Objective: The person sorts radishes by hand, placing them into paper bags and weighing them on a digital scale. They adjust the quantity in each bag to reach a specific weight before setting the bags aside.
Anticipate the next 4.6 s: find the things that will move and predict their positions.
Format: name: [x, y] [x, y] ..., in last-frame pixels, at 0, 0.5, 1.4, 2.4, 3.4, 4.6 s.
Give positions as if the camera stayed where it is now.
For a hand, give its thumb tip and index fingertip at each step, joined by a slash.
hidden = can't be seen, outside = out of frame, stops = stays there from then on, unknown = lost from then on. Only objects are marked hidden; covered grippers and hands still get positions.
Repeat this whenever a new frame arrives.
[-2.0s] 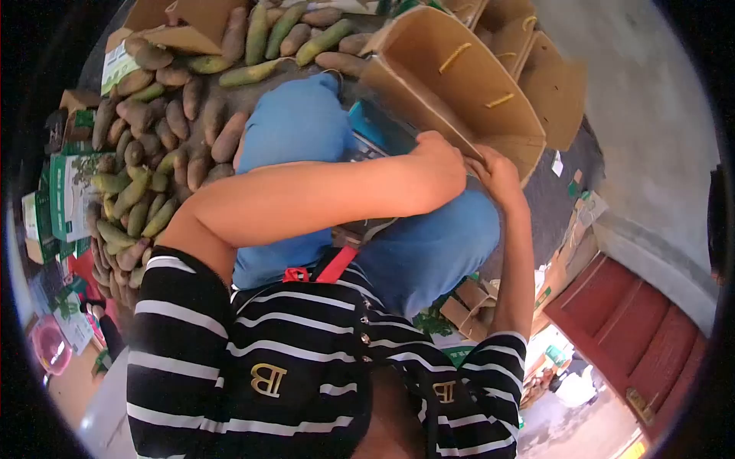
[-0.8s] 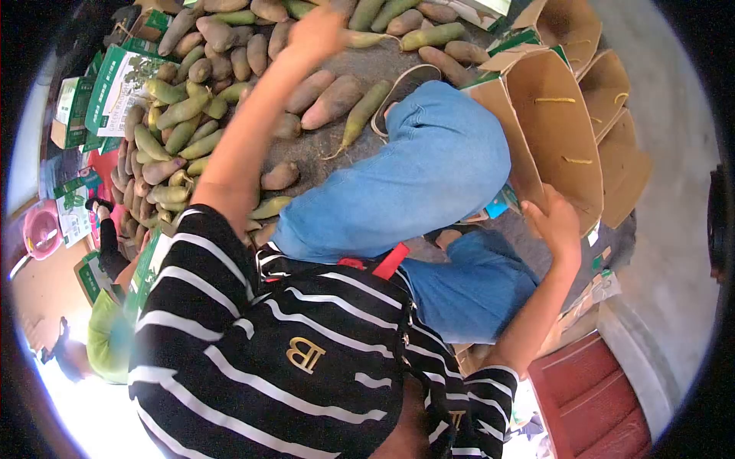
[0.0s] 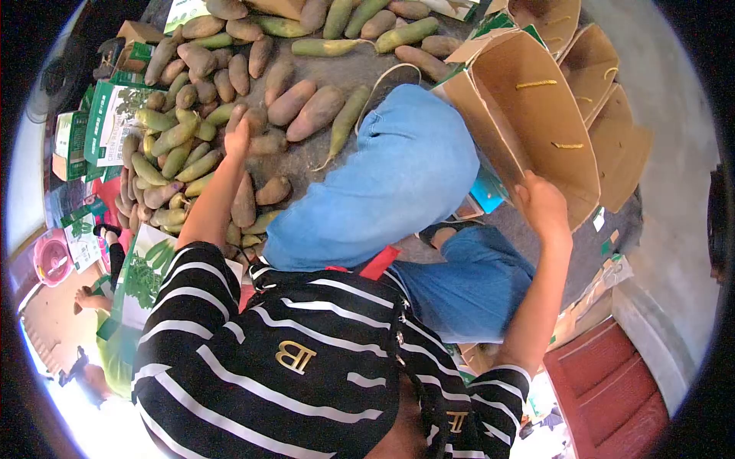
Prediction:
brownish radish: [254, 119] [357, 29] hidden hidden [492, 107] [492, 107]
tapered brown radish: [243, 201] [243, 201] [243, 201] [242, 199] [258, 184] hidden
left hand: [244, 115]/[247, 121] [326, 53]/[326, 44] [520, 126]/[524, 118] [248, 200]/[236, 193] [264, 180]/[244, 168] [335, 77]/[324, 68]

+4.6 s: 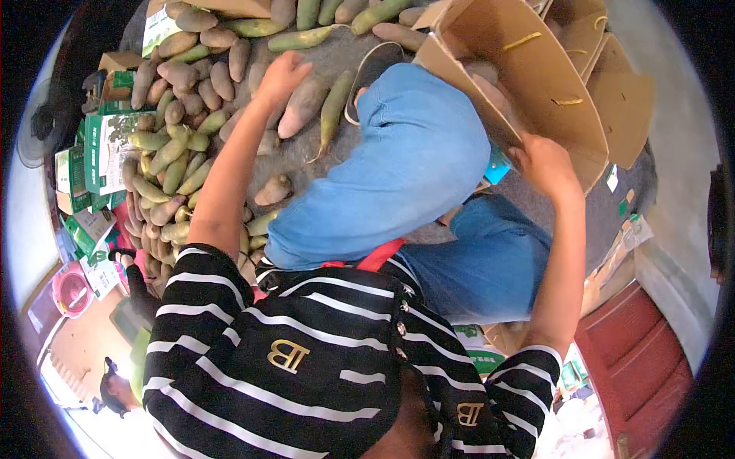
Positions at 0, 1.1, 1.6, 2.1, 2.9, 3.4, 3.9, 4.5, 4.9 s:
brown and green paper bag with yellow handles: [517, 90] [514, 82] [520, 88] [533, 97] [512, 86] [514, 82] [522, 86] [534, 104] [533, 97]
large reddish-brown radish: [303, 104] [308, 99] [337, 38] [546, 91] [525, 113] stops
tapered brown radish: hidden hidden hidden hidden hidden [253, 183] [265, 187] [477, 22] [470, 46]
left hand: [310, 66]/[299, 59] [316, 120]/[302, 130] [320, 60]/[316, 64] [533, 78]/[521, 49] [256, 142]/[253, 134] [260, 179]/[242, 170] [267, 176]/[256, 167] [471, 50]/outside [376, 76]/[380, 37]

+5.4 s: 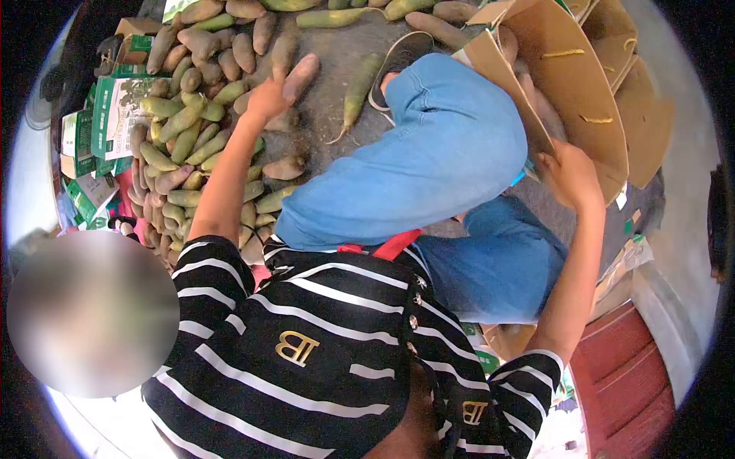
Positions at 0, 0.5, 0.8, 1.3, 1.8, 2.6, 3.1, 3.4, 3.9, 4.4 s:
brown and green paper bag with yellow handles: [551, 98] [550, 93] [547, 89] [557, 94] [568, 106] [560, 102] [555, 113] [556, 116] [556, 110] [551, 91]
long pinkish radish: [300, 78] [299, 79] [306, 82] [316, 83] [498, 24] [561, 107] stops
left hand: [290, 99]/[282, 84] [293, 103]/[277, 90] [301, 107]/[280, 91] [322, 71]/[323, 91] [540, 67]/[550, 0] [527, 182]/[539, 150] [520, 162]/[528, 134] [514, 150]/[520, 124] [513, 160]/[523, 126] [358, 78]/[343, 71]
right hand: [546, 156]/[548, 149] [543, 156]/[552, 151] [544, 158]/[549, 149] [542, 158]/[547, 156] [542, 159]/[549, 154] [543, 158]/[551, 152] [573, 129]/[579, 142] [561, 132]/[567, 147] [545, 154]/[553, 152] [544, 152]/[548, 147]

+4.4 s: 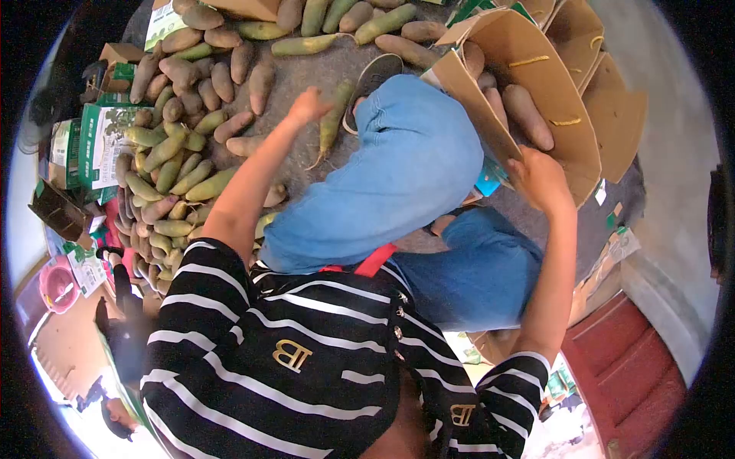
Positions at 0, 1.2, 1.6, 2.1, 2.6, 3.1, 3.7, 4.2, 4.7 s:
brown and green paper bag with yellow handles: hidden hidden [586, 390] [586, 390] [546, 308] [533, 304] [590, 256] [627, 191] [626, 189]
long green radish with a thin root: [334, 116] [444, 17] [511, 127] stops
left hand: [332, 104]/[317, 98] [454, 49]/[442, 11] [482, 203]/[506, 161] [475, 180]/[492, 153] [472, 179]/[492, 150] [539, 244]/[573, 225] [507, 193]/[529, 173] [502, 193]/[526, 172] [500, 197]/[518, 178]
right hand: [512, 162]/[516, 157] [513, 164]/[522, 164] [512, 164]/[521, 162] [577, 168]/[586, 156] [563, 323]/[568, 332] [539, 317]/[540, 317] [609, 272]/[613, 269] [606, 186]/[606, 186] [601, 244]/[603, 230]

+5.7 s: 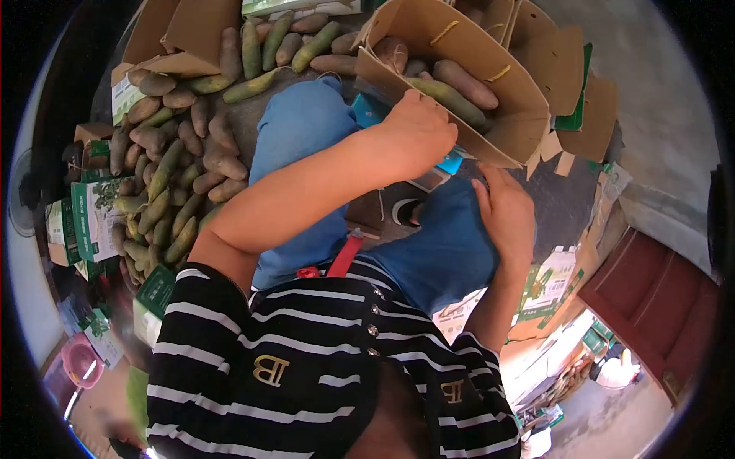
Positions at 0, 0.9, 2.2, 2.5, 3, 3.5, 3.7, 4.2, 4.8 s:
brown and green paper bag with yellow handles: hidden hidden hidden hidden [529, 351] [508, 305] [515, 291] [534, 260] [527, 284]
left hand: [435, 159]/[438, 134] [433, 155]/[437, 133] [453, 137]/[456, 120] [243, 62]/[234, 50] [223, 167]/[206, 166] [231, 172]/[224, 169] [235, 161]/[230, 157] [332, 51]/[333, 22] [392, 110]/[406, 78]
right hand: [481, 183]/[487, 167] [482, 181]/[487, 164] [474, 178]/[480, 164] [480, 177]/[484, 160] [500, 172]/[506, 152] [552, 303]/[567, 318] [531, 299]/[530, 312] [524, 260]/[530, 274] [528, 260]/[528, 262]

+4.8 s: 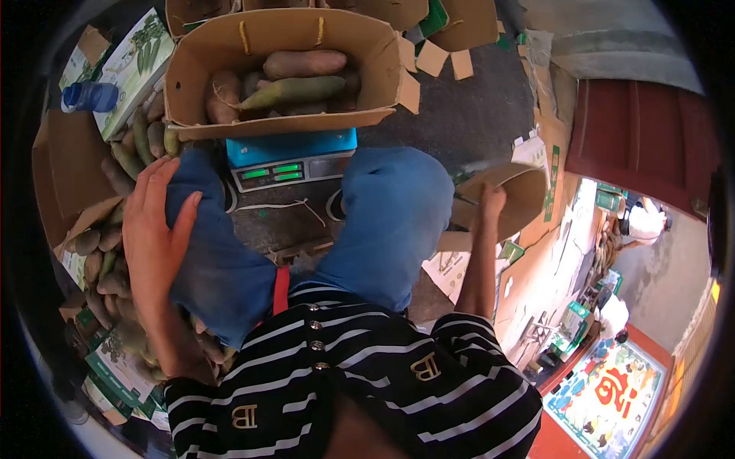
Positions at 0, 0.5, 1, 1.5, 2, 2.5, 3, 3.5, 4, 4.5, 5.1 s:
brown and green paper bag with yellow handles: [285, 75] [285, 75] [285, 75] [285, 75] [285, 75] [284, 89] [307, 88] [487, 225] [486, 262] [477, 263] [477, 263]
brown and green paper bag with yellow handles: [496, 204] [490, 60] [489, 70] [489, 70] [489, 70] [489, 70] [489, 70] [489, 70] [489, 70] [489, 70] [496, 73]
left hand: [187, 194]/[175, 159] [186, 190]/[170, 159] [181, 199]/[167, 171] [169, 212]/[147, 184] [159, 233]/[142, 212] [176, 74]/[160, 80] [199, 66]/[189, 79] [452, 204]/[442, 198] [468, 212]/[458, 209] [269, 121]/[264, 109] [275, 149]/[266, 132]
right hand: [483, 180]/[485, 181] [480, 68]/[486, 68] [435, 100]/[421, 109] [392, 156]/[380, 166] [414, 151]/[410, 154] [403, 67]/[417, 75] [414, 109]/[422, 119] [527, 258]/[529, 263] [541, 254]/[542, 253] [498, 134]/[501, 127] [461, 104]/[469, 108]

